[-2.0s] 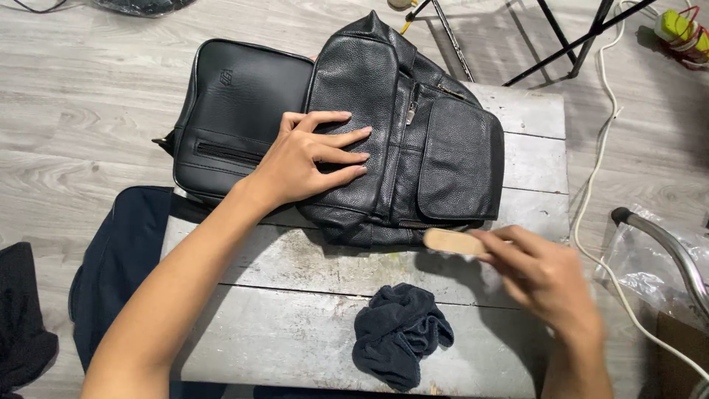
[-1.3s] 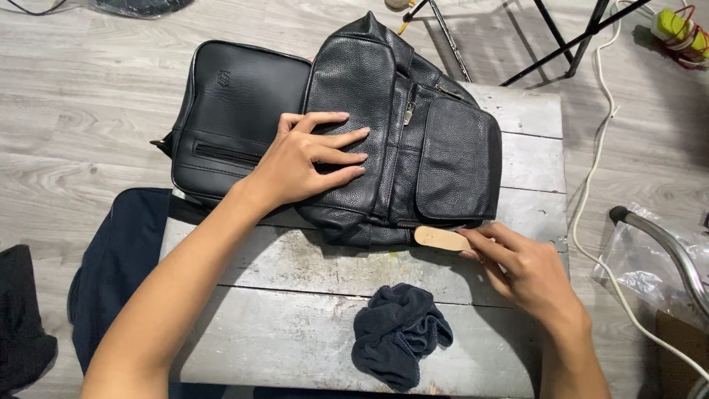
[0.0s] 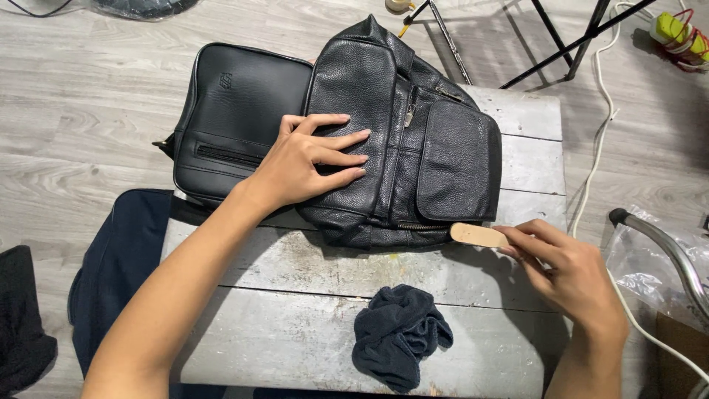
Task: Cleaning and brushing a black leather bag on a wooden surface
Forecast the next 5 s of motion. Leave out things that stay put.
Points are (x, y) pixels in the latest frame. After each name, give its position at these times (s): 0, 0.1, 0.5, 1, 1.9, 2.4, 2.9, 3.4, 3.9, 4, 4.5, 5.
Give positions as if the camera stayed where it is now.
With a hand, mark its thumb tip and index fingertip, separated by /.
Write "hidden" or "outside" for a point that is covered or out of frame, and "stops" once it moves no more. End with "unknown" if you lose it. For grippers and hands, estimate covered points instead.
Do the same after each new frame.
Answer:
wooden-handled brush: (489, 237) (491, 238) (432, 247) (452, 241) (480, 238) (402, 241) (433, 239) (397, 239) (442, 239) (442, 237) (365, 249) (425, 240)
right hand: (514, 255)/(499, 229) (516, 257)/(500, 228) (451, 255)/(442, 241) (476, 251)/(463, 237) (507, 254)/(493, 229) (419, 257)/(411, 234) (464, 255)/(441, 229) (418, 258)/(405, 228) (482, 262)/(448, 227) (464, 256)/(453, 227) (398, 251)/(373, 240) (462, 255)/(438, 235)

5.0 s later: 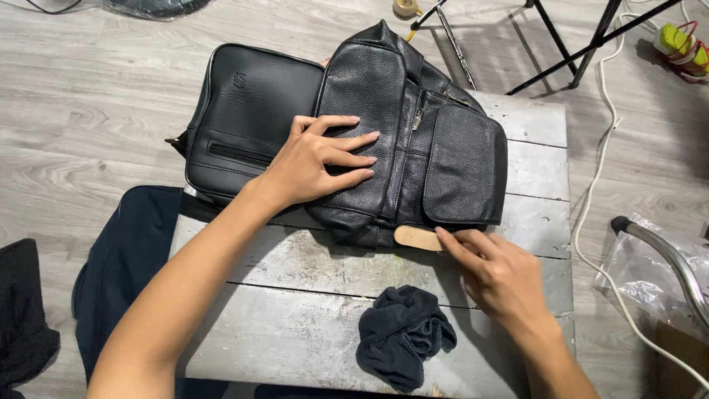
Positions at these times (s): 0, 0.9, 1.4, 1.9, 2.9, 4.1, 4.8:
wooden-handled brush: (430, 241) (375, 243) (404, 236) (423, 241) (423, 244) (378, 244) (388, 242)
left hand: (371, 172)/(375, 164) (371, 172)/(375, 164) (371, 171)/(375, 162) (365, 176)/(371, 166) (366, 168)/(372, 142) (358, 235)/(378, 218) (344, 238)/(364, 215)
right hand: (467, 256)/(443, 235) (404, 248)/(383, 236) (437, 251)/(416, 228) (440, 257)/(432, 234) (451, 267)/(431, 233) (403, 256)/(389, 229) (416, 259)/(399, 228)

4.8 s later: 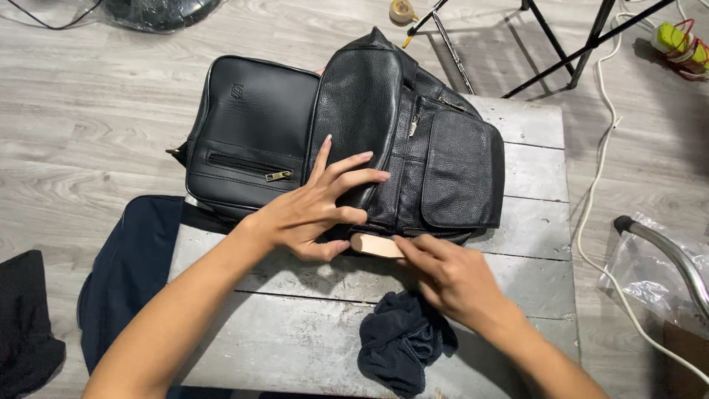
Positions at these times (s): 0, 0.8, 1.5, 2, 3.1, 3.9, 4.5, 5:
wooden-handled brush: (387, 248) (421, 242) (429, 245) (394, 243) (438, 238) (383, 242) (408, 245) (448, 247)
right hand: (416, 265)/(398, 234) (439, 258)/(428, 237) (463, 264)/(441, 232) (418, 261)/(405, 233) (465, 259)/(447, 228) (398, 259)/(390, 233) (444, 263)/(419, 231) (493, 268)/(465, 233)

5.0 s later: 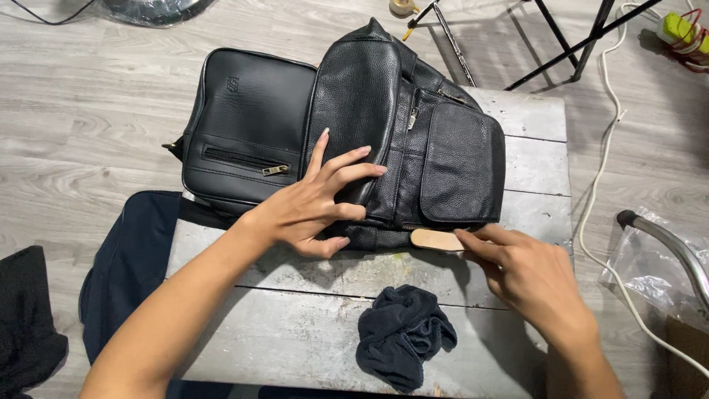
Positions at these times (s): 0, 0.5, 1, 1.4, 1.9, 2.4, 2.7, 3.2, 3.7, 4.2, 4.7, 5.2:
wooden-handled brush: (448, 242) (415, 236) (465, 236) (446, 233) (439, 242) (408, 238) (433, 241) (411, 243) (437, 243) (405, 246) (436, 245) (406, 245)
right hand: (493, 262)/(465, 228) (440, 259)/(423, 227) (496, 248)/(481, 227) (470, 253)/(455, 228) (476, 256)/(450, 227) (427, 256)/(415, 229) (471, 262)/(442, 230) (435, 261)/(416, 232) (486, 261)/(449, 229) (429, 265)/(410, 235) (480, 260)/(448, 232) (439, 271)/(411, 234)

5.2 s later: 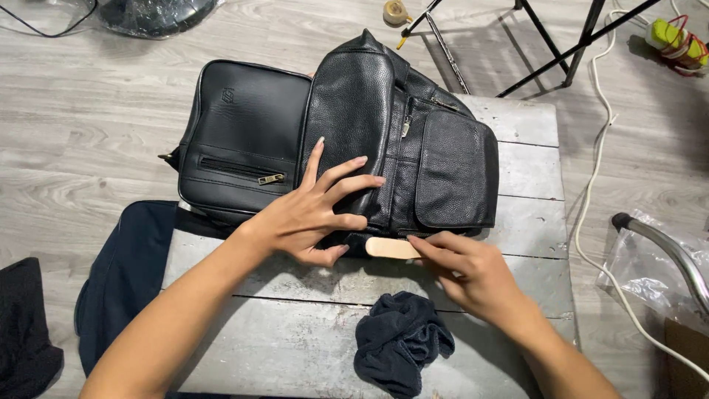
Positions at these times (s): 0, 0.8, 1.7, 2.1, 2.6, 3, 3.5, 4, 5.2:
wooden-handled brush: (403, 249) (461, 247) (465, 248) (442, 239) (415, 244) (453, 248) (421, 247) (451, 247) (377, 248)
left hand: (342, 249)/(367, 224) (341, 247)/(366, 225) (340, 247)/(362, 225) (341, 247)/(366, 224) (341, 250)/(365, 226) (341, 250)/(363, 226) (341, 248)/(365, 225) (341, 247)/(365, 225) (349, 262)/(354, 223)
right hand: (436, 275)/(409, 239) (500, 262)/(474, 237) (498, 257)/(480, 238) (469, 262)/(453, 233) (449, 263)/(424, 236) (483, 259)/(465, 238) (456, 265)/(431, 239) (485, 261)/(464, 237) (402, 268)/(385, 241)

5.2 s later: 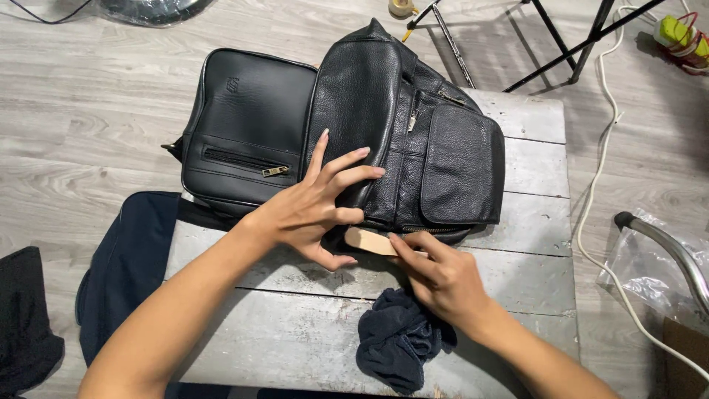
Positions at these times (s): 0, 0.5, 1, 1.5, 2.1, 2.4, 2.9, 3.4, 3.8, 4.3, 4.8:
wooden-handled brush: (381, 244) (456, 244) (428, 240) (471, 245) (484, 240) (453, 238) (453, 239) (435, 240) (482, 242) (480, 145) (450, 161)
left hand: (352, 258)/(358, 218) (353, 256)/(364, 218) (355, 258)/(365, 218) (355, 255)/(375, 218) stops
right hand: (406, 264)/(390, 236) (491, 253)/(472, 238) (460, 258)/(437, 230) (508, 264)/(484, 237) (517, 255)/(499, 237) (487, 247)/(464, 227) (489, 253)/(463, 228) (460, 256)/(444, 232) (528, 269)/(498, 237) (488, 161)/(486, 150) (401, 333)/(400, 259)

